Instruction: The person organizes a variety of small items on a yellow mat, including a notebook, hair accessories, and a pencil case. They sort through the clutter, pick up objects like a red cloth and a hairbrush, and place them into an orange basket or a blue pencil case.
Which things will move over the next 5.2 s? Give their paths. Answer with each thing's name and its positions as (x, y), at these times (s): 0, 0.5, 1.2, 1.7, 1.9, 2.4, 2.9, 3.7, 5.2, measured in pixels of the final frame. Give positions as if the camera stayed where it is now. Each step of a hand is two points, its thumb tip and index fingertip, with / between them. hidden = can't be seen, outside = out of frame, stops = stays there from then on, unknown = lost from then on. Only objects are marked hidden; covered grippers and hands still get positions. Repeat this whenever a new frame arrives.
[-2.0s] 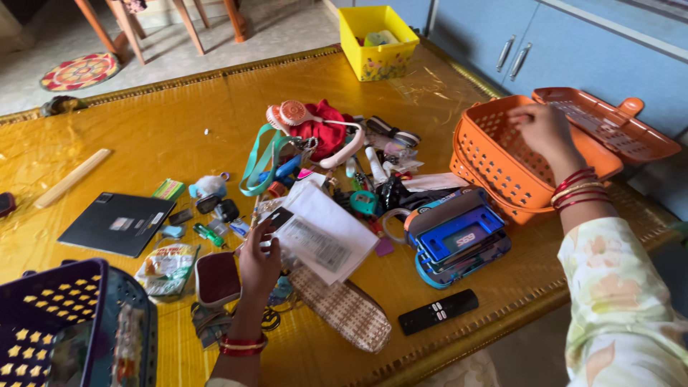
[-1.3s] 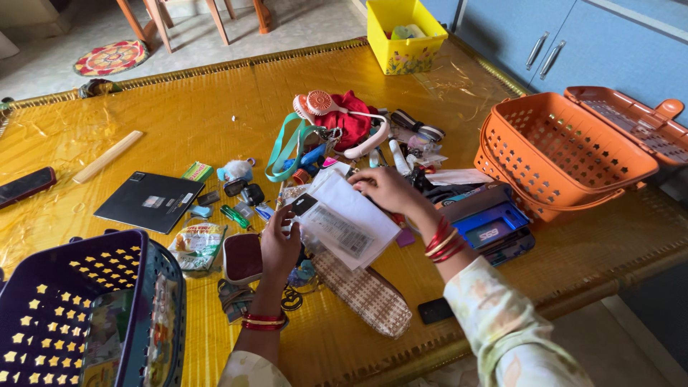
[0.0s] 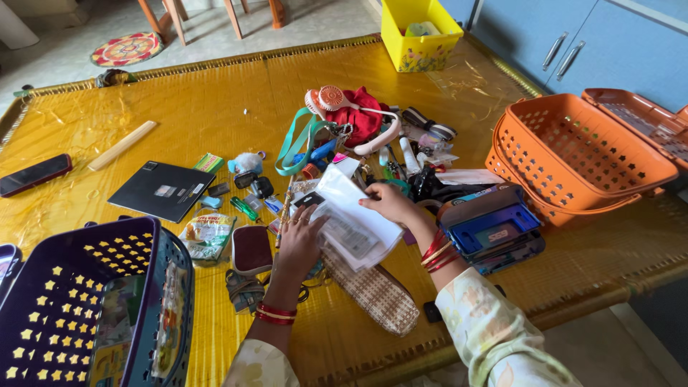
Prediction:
stack of white plastic packets with black header: (350, 219) (348, 210) (332, 212) (329, 211) (327, 210) (351, 183) (580, 73) (575, 152) hidden
white packet with pink marks: (345, 163) (345, 163) (345, 163) (345, 163) (345, 163) (345, 163) (345, 163) (345, 163) (319, 193)
left hand: (325, 235)/(327, 216) (315, 227)/(321, 202) (299, 207)/(307, 207) (302, 210)/(308, 202) (308, 211)/(310, 205) (295, 209)/(302, 196) (308, 212)/(305, 198) (314, 216)/(311, 202) (289, 211)/(286, 199)
right hand: (359, 203)/(364, 196) (362, 219)/(352, 201) (356, 208)/(349, 197) (350, 216)/(344, 202) (348, 215)/(343, 201) (373, 194)/(369, 179) (593, 98)/(631, 72) (588, 169)/(592, 170) (333, 205)/(328, 199)

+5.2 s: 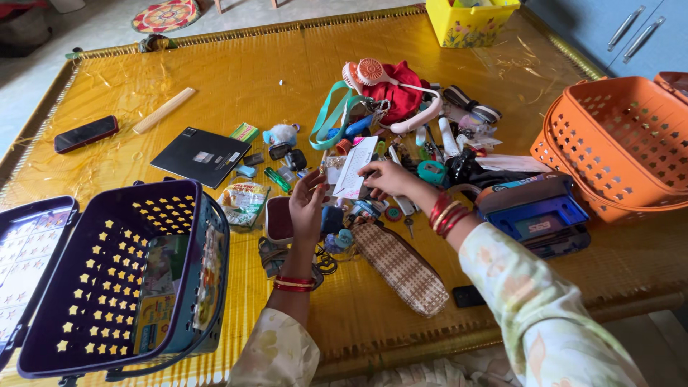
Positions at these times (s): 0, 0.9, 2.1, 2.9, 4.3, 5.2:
white packet with pink marks: (356, 168) outside hidden hidden hidden hidden
small clear packet of beads: (333, 170) (333, 170) (333, 170) (333, 170) (335, 169) (300, 187)
left hand: (322, 184)/(319, 172) (341, 194)/(338, 181) (332, 193)/(329, 181) (318, 192)/(315, 181) (320, 193)/(318, 181) (299, 191)/(302, 184)
right hand: (364, 182)/(360, 176) outside (590, 99)/(582, 94) (350, 186)/(352, 170) (345, 181)/(346, 178) (318, 202)/(305, 198)

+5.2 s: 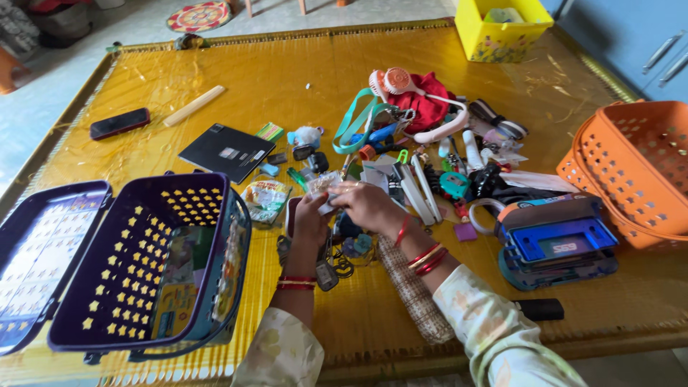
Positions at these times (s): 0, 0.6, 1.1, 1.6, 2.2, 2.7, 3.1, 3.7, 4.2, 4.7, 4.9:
small clear packet of beads: (325, 189) (303, 188) (308, 191) (319, 192) hidden hidden hidden hidden hidden hidden hidden
white packet with teal stripes: (380, 174) (373, 177) (371, 183) (381, 158) (326, 187) (293, 183) (295, 183) (329, 192) (382, 201) (370, 196) (369, 197)
long maroon packet with green ends: hidden (348, 189) (348, 189) (348, 189) hidden hidden hidden (377, 162) (371, 204) (358, 200) (358, 201)
flat pinkish-white packet: (536, 181) (536, 181) (536, 181) (536, 181) (536, 181) (536, 181) (536, 181) (536, 181) (536, 181) (519, 177) (516, 165)
left hand: (323, 194)/(326, 187) (302, 191)/(299, 188) (310, 193)/(308, 188) (319, 194)/(313, 186) (323, 191)/(323, 185) (294, 188)/(290, 181) (297, 188)/(293, 181) (325, 197)/(294, 176) (366, 201)/(370, 200) (357, 200)/(359, 197) (358, 201)/(361, 197)
right hand: (342, 205)/(330, 201) (366, 190)/(374, 182) (369, 174)/(373, 168) (381, 149)/(382, 142) (351, 158)/(343, 159) (345, 195)/(349, 188) (337, 189)/(347, 186) (382, 156)/(380, 150) (391, 192)/(388, 186) (515, 192)/(529, 180) (520, 184)/(525, 174)

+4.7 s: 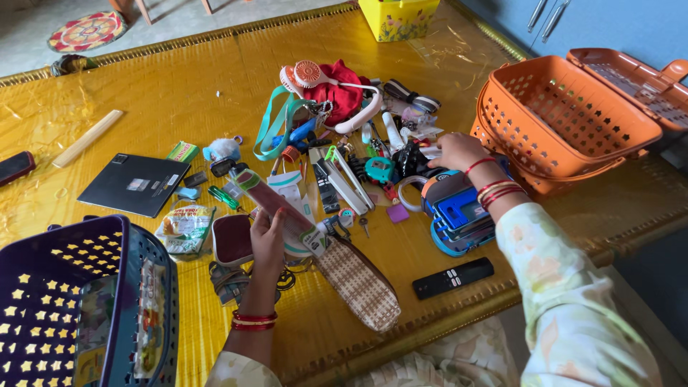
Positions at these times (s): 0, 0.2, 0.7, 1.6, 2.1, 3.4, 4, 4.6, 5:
white packet with teal stripes: (290, 204) (289, 206) (301, 200) (317, 168) (339, 172) (368, 151) (589, 56) (534, 114) hidden
long maroon packet with green ends: (279, 212) (279, 213) (292, 207) (300, 181) (326, 177) (318, 171) (299, 176) (310, 176) (317, 171)
flat pinkish-white packet: (432, 152) (427, 141) (438, 120) (371, 164) (367, 175) (361, 161) (604, 58) hidden hidden
left hand: (280, 211)/(283, 206) (281, 212)/(284, 207) (295, 207)/(291, 197) (292, 171)/(304, 169) (324, 168)/(327, 162) (314, 167)/(317, 159) (291, 167)/(299, 158) (301, 169)/(309, 165) (311, 167)/(318, 169)
right hand: (431, 167)/(441, 153) (434, 158)/(436, 148) (452, 106)/(457, 102) (385, 150)/(386, 146) (369, 161)/(370, 155) (368, 158)/(375, 140) (588, 67)/(612, 47) (547, 122)/(549, 117) (498, 84)/(502, 65)

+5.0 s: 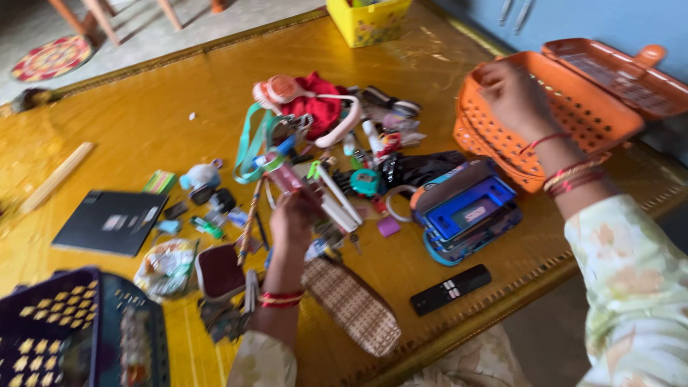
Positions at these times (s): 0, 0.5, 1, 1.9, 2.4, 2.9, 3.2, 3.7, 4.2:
long maroon packet with green ends: (301, 196) (314, 190) (555, 82) hidden hidden hidden hidden hidden hidden
pink neck fan: (321, 110) (321, 110) (321, 110) (321, 110) (312, 107) (312, 115) (328, 124) (325, 126) (335, 132)
teal lanyard: (255, 142) (255, 142) (255, 142) (255, 142) (255, 142) (239, 149) (219, 162) (175, 188) (175, 188)
white cable: hidden hidden hidden hidden hidden (299, 144) (311, 178) (307, 221) (307, 221)
left hand: (295, 192)/(302, 193) (319, 197)/(319, 189) (285, 191)/(286, 180) (249, 194)/(252, 183) (255, 192)/(257, 182) (262, 190)/(266, 183) (283, 192)/(272, 176) (297, 200)/(273, 174) (279, 193)/(244, 175)
right hand: (482, 94)/(484, 74) (341, 214)/(330, 186) (564, 110)/(573, 89) (385, 128)/(389, 119) (324, 139)/(324, 137) (337, 89)/(329, 83) (355, 79)/(331, 71) (358, 84)/(351, 62) (382, 100)/(397, 88)

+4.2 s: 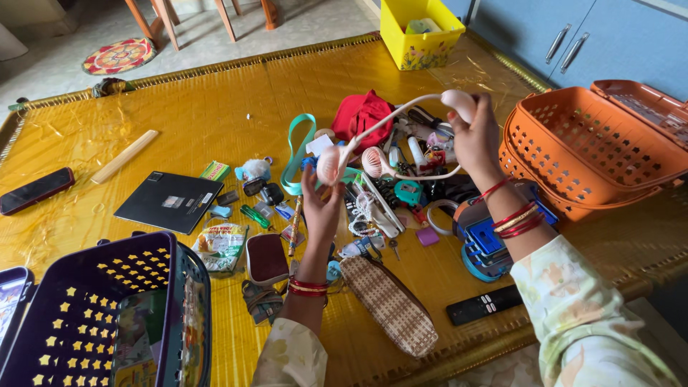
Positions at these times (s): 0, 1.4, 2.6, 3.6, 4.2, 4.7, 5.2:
pink neck fan: (403, 135) (405, 174) (350, 194) (346, 194) (349, 188) (347, 193) (337, 197)
left hand: (342, 186)/(311, 166) (334, 188)/(348, 183) (302, 179)/(317, 177) (304, 178)/(319, 175) (314, 174)/(324, 176) (326, 177)/(330, 178) (320, 180)/(326, 183)
right hand: (451, 111)/(466, 102) (443, 167)/(441, 166) (386, 208)/(386, 198) (396, 197)/(391, 187) (367, 212)/(385, 172) (353, 219)/(371, 174) (346, 240)/(370, 173)

